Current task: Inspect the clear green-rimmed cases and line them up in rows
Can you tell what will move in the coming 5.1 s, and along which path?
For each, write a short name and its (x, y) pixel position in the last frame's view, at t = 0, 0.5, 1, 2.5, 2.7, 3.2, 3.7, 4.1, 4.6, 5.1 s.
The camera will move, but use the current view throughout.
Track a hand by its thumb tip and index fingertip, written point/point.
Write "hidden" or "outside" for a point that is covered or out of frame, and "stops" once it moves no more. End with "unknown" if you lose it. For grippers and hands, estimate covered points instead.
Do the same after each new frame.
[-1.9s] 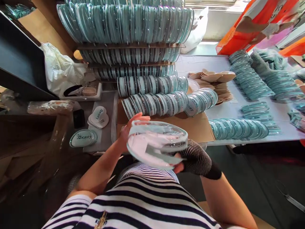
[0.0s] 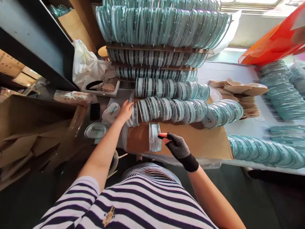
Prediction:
clear green-rimmed oval case: (154, 137) (154, 137) (161, 138) (176, 161) (171, 157) (162, 148) (162, 145) (175, 148) (190, 141) (196, 145)
left hand: (130, 108)/(134, 104) (138, 125)/(137, 118) (152, 141)/(157, 134) (161, 153)/(162, 143) (155, 153)/(149, 146) (147, 148)/(150, 137) (159, 149)/(158, 139) (156, 149)/(154, 138) (149, 138)/(148, 134) (143, 130)/(143, 127)
right hand: (163, 138)/(158, 135) (156, 144)/(162, 131) (176, 138)/(177, 130) (176, 186)/(167, 171) (174, 171)/(171, 168) (174, 171)/(173, 162) (168, 167)/(177, 142) (180, 152)/(188, 139) (185, 148)/(198, 139) (204, 147)/(218, 140)

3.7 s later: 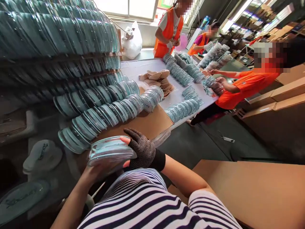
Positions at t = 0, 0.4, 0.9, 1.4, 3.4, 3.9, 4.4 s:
clear green-rimmed oval case: (112, 151) (130, 144) (141, 129) (145, 130) (145, 130) (145, 130) hidden
row of clear green-rimmed cases: (98, 97) (98, 97) (98, 97) (98, 97) (109, 92) (82, 110) (100, 159)
left hand: (111, 157)/(111, 147) (112, 157)/(111, 147) (102, 153)/(102, 148) (89, 149)/(90, 146) unknown
right hand: (121, 167)/(119, 140) (135, 144)/(136, 129) (140, 138)/(145, 124) (149, 128)/(155, 117) (129, 79)/(130, 84) (143, 88)/(136, 93) (134, 139)/(133, 130)

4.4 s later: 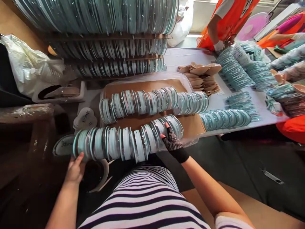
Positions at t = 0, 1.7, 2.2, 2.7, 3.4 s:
row of clear green-rimmed cases: (129, 142) (156, 133) stops
long row of clear green-rimmed cases: (153, 103) (153, 103) (153, 101) (151, 90) (151, 90)
left hand: (83, 153)/(82, 148) (99, 131)/(99, 130) (111, 115)/(106, 115) (112, 107)/(96, 101) (123, 145)/(127, 131)
right hand: (161, 135)/(161, 125) (198, 116)/(212, 106) (189, 103)/(197, 93) (192, 100)/(199, 90) (168, 139)/(169, 126)

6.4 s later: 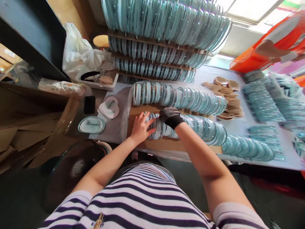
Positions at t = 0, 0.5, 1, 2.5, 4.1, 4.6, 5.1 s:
row of clear green-rimmed cases: (185, 127) (185, 129) (186, 128) (182, 130) (181, 131) (181, 131) (175, 130)
left hand: (154, 129)/(154, 120) (154, 130)/(154, 121) (152, 129)/(152, 120) (172, 130)/(173, 120) (186, 135)/(186, 124) (194, 137)/(194, 122) (197, 136)/(197, 125)
right hand: (159, 117)/(161, 117) (152, 116)/(154, 114) (155, 146)/(154, 146) (179, 128)/(178, 128) (189, 128)/(186, 126) (199, 133)/(197, 132) unknown

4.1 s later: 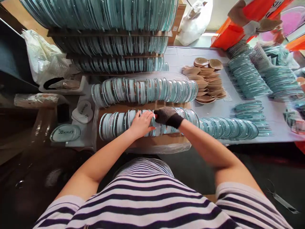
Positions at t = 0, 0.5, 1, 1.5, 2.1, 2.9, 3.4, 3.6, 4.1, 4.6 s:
row of clear green-rimmed cases: (149, 123) (147, 123) (142, 124) (145, 123) (147, 124) (140, 124) (144, 125) (144, 124) (147, 127) (164, 131)
clear green-rimmed oval case: hidden hidden hidden hidden hidden hidden hidden (194, 124) (192, 124) (213, 146)
left hand: (153, 126)/(154, 114) (161, 127)/(160, 112) (165, 125)/(165, 114) (163, 126)/(164, 114) (178, 125)/(177, 113) (176, 125)/(176, 113) (176, 125)/(177, 114) (177, 125)/(177, 113) (186, 132)/(189, 123) (209, 145)/(206, 128)
right hand: (155, 118)/(155, 117) (166, 122)/(167, 121) unknown

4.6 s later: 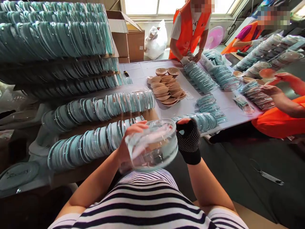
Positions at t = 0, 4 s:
clear green-rimmed oval case: (152, 146) (220, 90)
left hand: (145, 146)/(147, 130) (223, 94)/(217, 95)

